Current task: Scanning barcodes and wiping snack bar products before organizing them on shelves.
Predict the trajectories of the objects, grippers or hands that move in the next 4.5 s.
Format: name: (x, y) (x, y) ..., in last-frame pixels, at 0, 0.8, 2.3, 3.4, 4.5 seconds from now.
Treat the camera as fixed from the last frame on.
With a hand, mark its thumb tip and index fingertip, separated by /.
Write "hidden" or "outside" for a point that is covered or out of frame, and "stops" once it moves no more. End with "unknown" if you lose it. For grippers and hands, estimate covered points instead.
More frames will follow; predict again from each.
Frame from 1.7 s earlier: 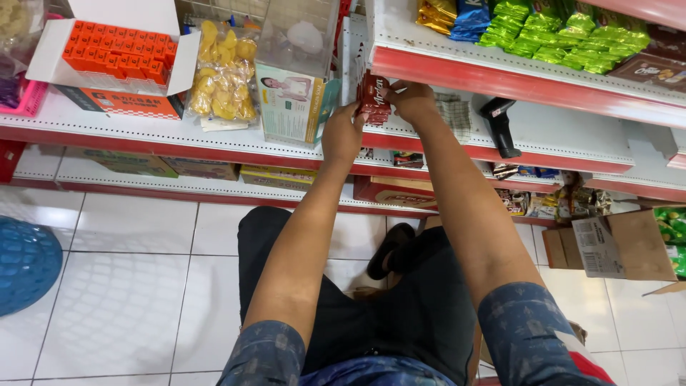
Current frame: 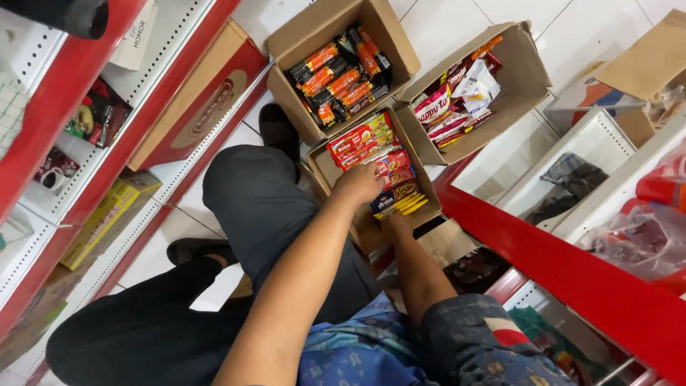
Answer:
checkered wiping cloth: (11, 109) (11, 109) (96, 282) (146, 211) outside
black barcode scanner: (59, 13) (59, 13) (59, 13) (59, 13) outside
yellow Imperial snack bar: (405, 208) (409, 209) (204, 273) (129, 269) (76, 311)
left hand: (386, 178)/(375, 170) (376, 171)/(366, 165) (145, 268)/(164, 238) (96, 273)/(118, 234) (13, 328)/(62, 273)
right hand: (381, 216)/(390, 212) (396, 208)/(400, 210) (159, 280)/(78, 284) (141, 175)/(165, 175) (92, 26)/outside

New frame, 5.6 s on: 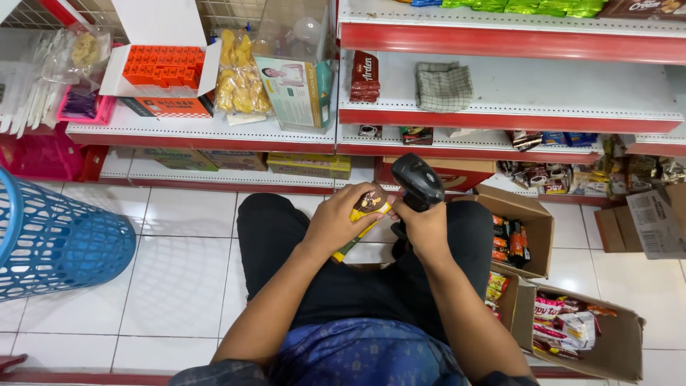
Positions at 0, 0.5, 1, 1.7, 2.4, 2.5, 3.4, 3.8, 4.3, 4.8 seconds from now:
black barcode scanner: (417, 182) (411, 187) (415, 186) (409, 186) (413, 186) (413, 186) (404, 202) (401, 204) (435, 174) (506, 84)
yellow Imperial snack bar: (360, 223) (372, 216) (372, 216) (362, 235) (377, 235) (377, 234) (363, 224) (381, 227) (368, 231) (385, 218)
left hand: (380, 217)/(372, 187) (379, 214)/(372, 202) (387, 218)/(371, 201) (372, 207)/(371, 198) (385, 214)/(378, 198) (384, 213)/(378, 196) (354, 192)/(346, 174) (361, 192)/(362, 182) (353, 188)/(362, 193) (369, 185)/(371, 187)
right hand: (390, 198)/(398, 195) (388, 207)/(392, 204) (390, 207)/(397, 198) (397, 205)/(407, 187) (393, 209)/(400, 192) (393, 209)/(401, 192) (411, 218)/(409, 192) (388, 230)/(391, 217) (431, 198)/(433, 188) (503, 100)/(523, 82)

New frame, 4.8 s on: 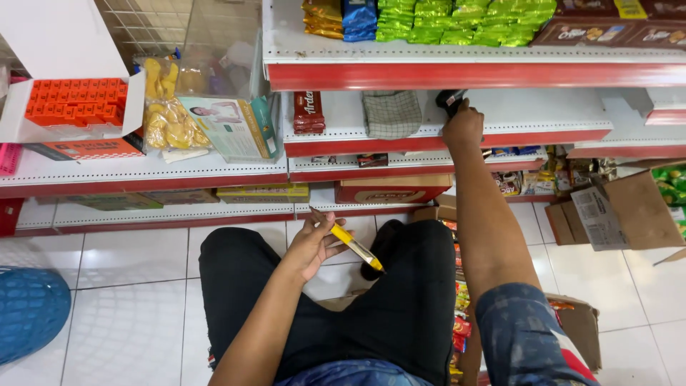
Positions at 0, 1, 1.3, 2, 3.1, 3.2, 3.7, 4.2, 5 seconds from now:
yellow Imperial snack bar: (348, 241) (344, 215) (372, 167) (331, 108) (329, 104) (340, 116) stops
left hand: (329, 214)/(331, 213) (317, 210)/(309, 198) (282, 207)/(282, 193) (288, 225)/(292, 216) (300, 224)/(306, 218) (306, 223)/(311, 216) (463, 268)/(462, 258) (461, 339)/(456, 324) (463, 334)/(456, 319)
right hand: (451, 118)/(467, 101) (376, 216)/(371, 204) (399, 184)/(399, 177) (332, 122)/(340, 110) (337, 119)/(338, 101) (347, 128)/(347, 110) (476, 327)/(476, 323) (405, 364)/(412, 359) (397, 375)/(407, 359)

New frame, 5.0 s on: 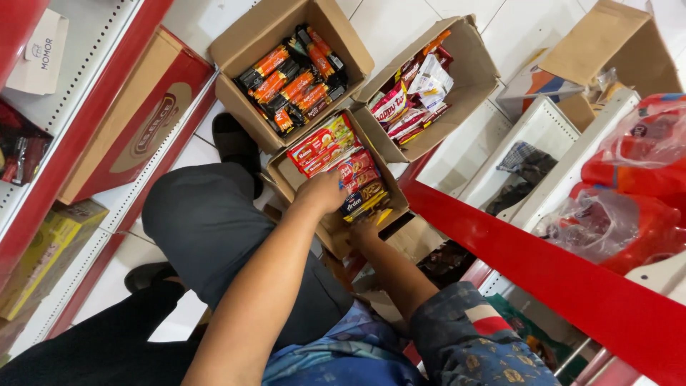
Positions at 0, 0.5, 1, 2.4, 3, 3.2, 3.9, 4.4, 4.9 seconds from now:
yellow Imperial snack bar: (373, 216) (362, 201) (140, 286) (148, 347) (116, 326) (102, 332) outside outside outside
left hand: (348, 193)/(336, 179) (342, 197)/(326, 167) (130, 289)/(134, 255) (49, 348)/(85, 290) (56, 337)/(79, 296) (51, 343)/(72, 301) outside outside outside
right hand: (349, 243)/(350, 219) (349, 204)/(345, 191) outside (80, 378)/outside outside outside outside outside outside

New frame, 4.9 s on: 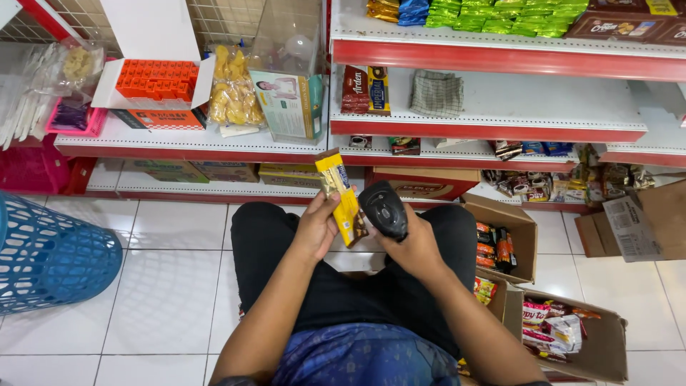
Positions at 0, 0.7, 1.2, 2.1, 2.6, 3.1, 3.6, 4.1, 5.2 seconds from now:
black barcode scanner: (384, 210) (373, 213) (374, 212) (391, 210) (493, 103) (487, 90) (496, 103) stops
yellow Imperial snack bar: (341, 198) (341, 204) (342, 202) (324, 182) (328, 182) (354, 184) (382, 154) (382, 90) (377, 97)
left hand: (333, 192)/(345, 182) (345, 202)/(348, 187) (339, 199)/(344, 182) (343, 192)/(328, 166) (337, 191)/(328, 171) (346, 187)/(350, 180) (367, 170)/(365, 143) (359, 196)/(356, 185) (378, 199)/(377, 192)
right hand: (372, 237)/(384, 208) (362, 234)/(373, 213) (361, 239)/(368, 211) (410, 229)/(402, 206) (485, 126)/(505, 112) (462, 116)/(479, 112) (392, 175)/(389, 170) (393, 97)/(398, 91) (426, 138)/(433, 130)

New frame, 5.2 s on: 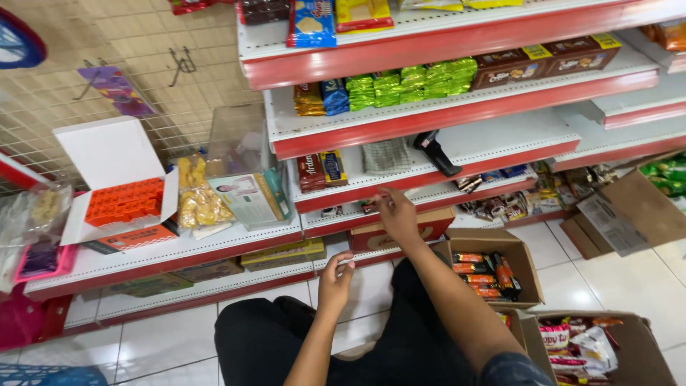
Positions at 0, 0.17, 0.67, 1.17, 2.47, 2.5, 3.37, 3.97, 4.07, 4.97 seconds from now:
checkered wiping cloth: (386, 155) (386, 155) (386, 155) (386, 155) (386, 155) (386, 155) (386, 155) (386, 155) (386, 155) (378, 173)
yellow Imperial snack bar: hidden hidden hidden hidden outside outside outside (494, 294) (474, 270) (345, 285)
left hand: (355, 262)/(353, 256) (378, 260)/(379, 252) (438, 288)/(432, 278) (433, 275)/(428, 264) (470, 338)/(472, 322) (471, 337)/(471, 323) (468, 328)/(466, 318) (499, 307)/(493, 297) (483, 277)/(481, 269) (352, 292)/(351, 284)
right hand: (381, 197)/(385, 188) (451, 241)/(454, 237) unknown

